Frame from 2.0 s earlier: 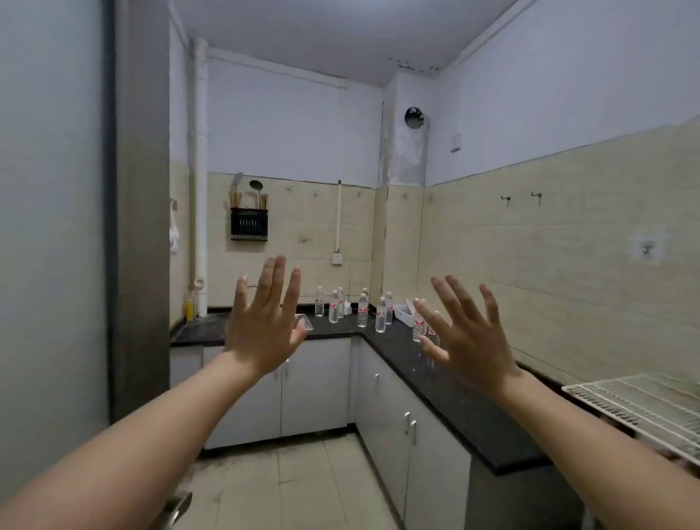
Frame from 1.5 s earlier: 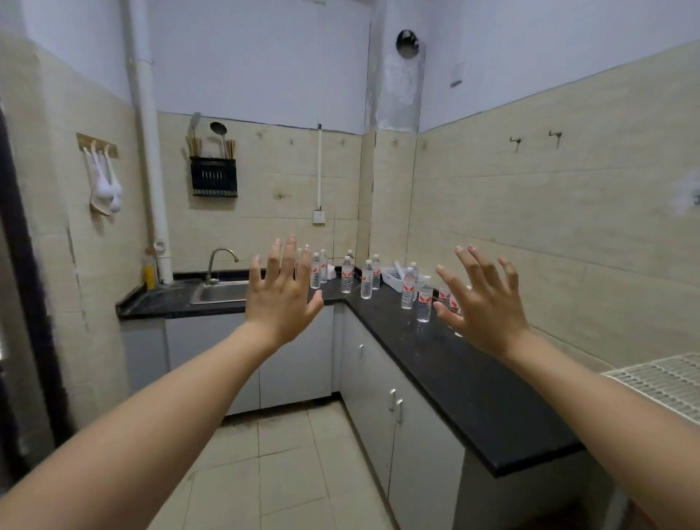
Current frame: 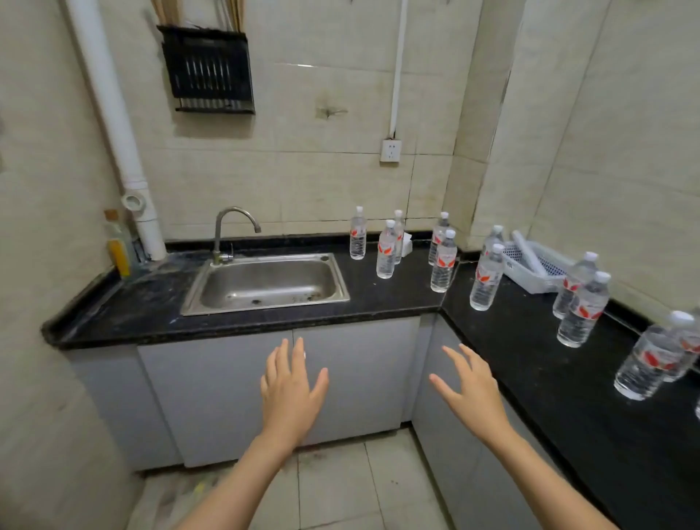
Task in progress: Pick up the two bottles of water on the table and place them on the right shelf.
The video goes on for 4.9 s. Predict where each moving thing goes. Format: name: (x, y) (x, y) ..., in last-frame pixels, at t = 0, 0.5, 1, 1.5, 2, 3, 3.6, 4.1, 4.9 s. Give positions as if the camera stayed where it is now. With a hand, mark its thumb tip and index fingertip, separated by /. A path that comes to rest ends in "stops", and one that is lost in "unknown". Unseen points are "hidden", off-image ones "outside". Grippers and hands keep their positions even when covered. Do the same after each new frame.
clear water bottle with red label and white cap: (358, 234) (358, 234) (358, 234) (358, 234) (358, 234) (397, 260) (491, 352) outside hidden
clear water bottle with red label and white cap: (386, 250) (386, 250) (386, 250) (386, 250) (387, 249) (431, 286) (548, 457) outside hidden
left hand: (321, 363)/(296, 332) (309, 318)/(295, 309) (340, 261)/(331, 256) (356, 252)/(342, 246) (362, 241)/(345, 233) (400, 266)/(401, 256) (484, 362)/(509, 357) outside unknown
right hand: (431, 374)/(442, 343) (381, 310)/(392, 298) (383, 267)/(397, 259) (380, 248)/(398, 236) (379, 251)/(391, 243) (420, 283)/(441, 281) (532, 434)/(581, 454) outside unknown

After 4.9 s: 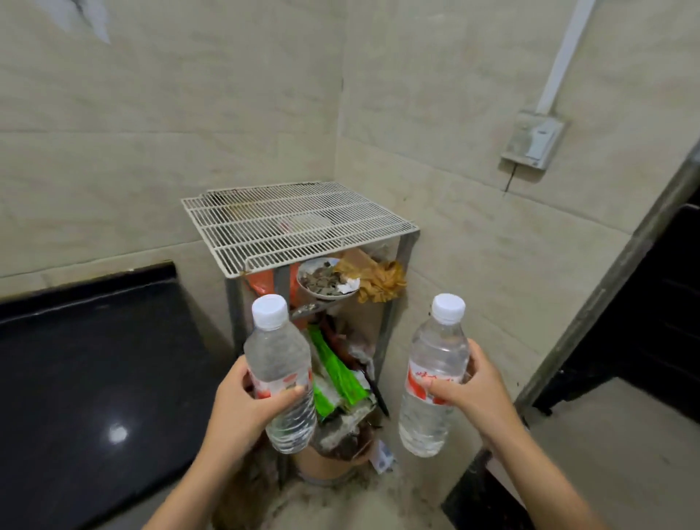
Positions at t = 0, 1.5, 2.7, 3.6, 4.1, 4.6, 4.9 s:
clear water bottle with red label and white cap: (281, 375) (313, 148) (315, 150) hidden hidden hidden hidden
clear water bottle with red label and white cap: (434, 377) (345, 146) (340, 146) hidden hidden hidden hidden
left hand: (311, 392)/(287, 356) (324, 149)/(315, 142) (306, 172)/(290, 165) (189, 289)/(157, 288) unknown
right hand: (416, 382)/(437, 346) (339, 140)/(343, 137) (328, 168)/(333, 160) (221, 239)/(199, 226) outside unknown

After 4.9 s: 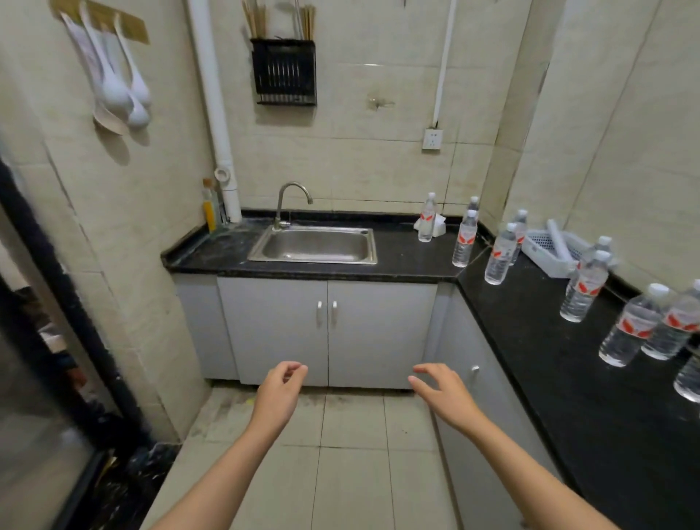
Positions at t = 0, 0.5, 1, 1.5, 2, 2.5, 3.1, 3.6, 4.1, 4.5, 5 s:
clear water bottle with red label and white cap: (427, 219) (427, 219) (427, 219) (427, 219) (427, 219) (427, 219) (428, 218) (426, 225) (428, 237) (446, 253) (480, 311)
clear water bottle with red label and white cap: (465, 239) (465, 239) (465, 239) (465, 239) (465, 239) (461, 233) (462, 236) (460, 239) (464, 254) (467, 276) (485, 344)
left hand: (302, 365)/(306, 367) (321, 312)/(325, 315) (357, 258)/(360, 260) (394, 256)/(396, 258) (414, 243)/(415, 245) (426, 226)/(416, 222) (434, 219)/(426, 212) (432, 225)/(426, 219) (431, 238)/(432, 231) (448, 255)/(454, 248) (472, 314)/(496, 306)
right hand: (409, 377)/(411, 369) (396, 317)/(398, 315) (406, 272)/(411, 273) (445, 264)/(450, 266) (456, 247)/(474, 246) (449, 229)/(471, 230) (451, 234)/(466, 233) (447, 234)/(467, 239) (455, 250)/(464, 251) (452, 267)/(479, 273) (470, 327)/(514, 348)

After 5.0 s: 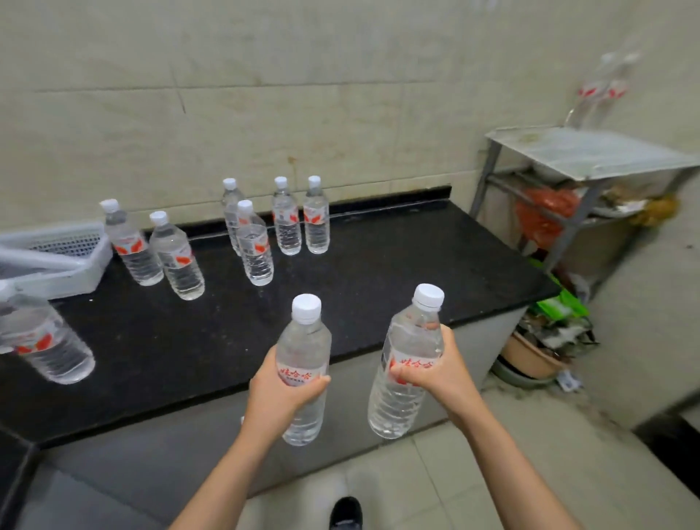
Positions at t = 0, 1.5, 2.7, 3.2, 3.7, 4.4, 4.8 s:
clear water bottle with red label and white cap: (302, 370) (679, 223) (650, 85) (636, 85) (625, 90) stops
clear water bottle with red label and white cap: (406, 363) outside (681, 89) (650, 90) (639, 93) (632, 97) (632, 97)
left hand: (326, 381)/(303, 344) (683, 234)/(675, 214) (662, 81)/(634, 83) (642, 84)/(621, 84) (637, 88)/(601, 89) (616, 111)/(597, 99) (618, 111)/(599, 97)
right hand: (391, 377)/(407, 329) outside (672, 93)/(672, 76) (641, 95)/(639, 77) (629, 97)/(630, 77) (618, 110)/(625, 95) (619, 110)/(626, 97)

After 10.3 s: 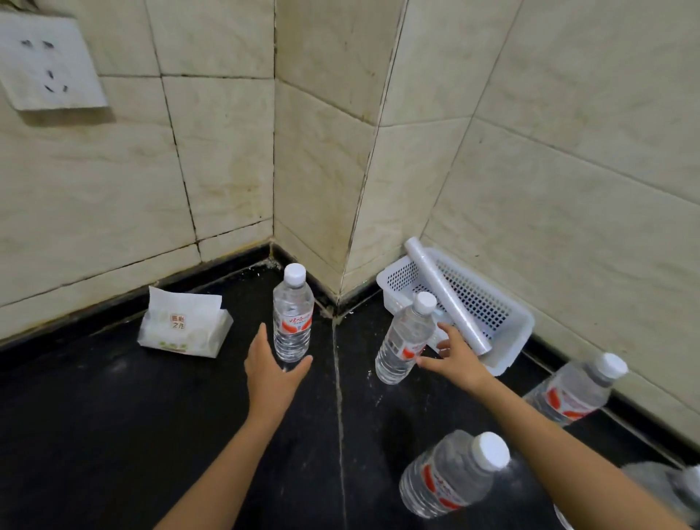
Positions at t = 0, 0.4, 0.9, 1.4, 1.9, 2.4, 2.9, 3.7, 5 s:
clear water bottle with red label and white cap: (292, 316) (292, 314) (294, 318) (308, 363) (346, 367) outside hidden hidden hidden
clear water bottle with red label and white cap: (405, 340) (404, 337) (398, 335) (408, 350) (623, 377) outside hidden hidden hidden
left hand: (311, 358)/(262, 322) (315, 326)/(263, 283) (322, 314)/(286, 292) (333, 369)/(307, 331) (376, 387)/(350, 324) outside unknown
right hand: (413, 361)/(432, 324) (399, 350)/(408, 304) (388, 340)/(405, 302) (396, 350)/(418, 314) (592, 372)/(681, 333) unknown

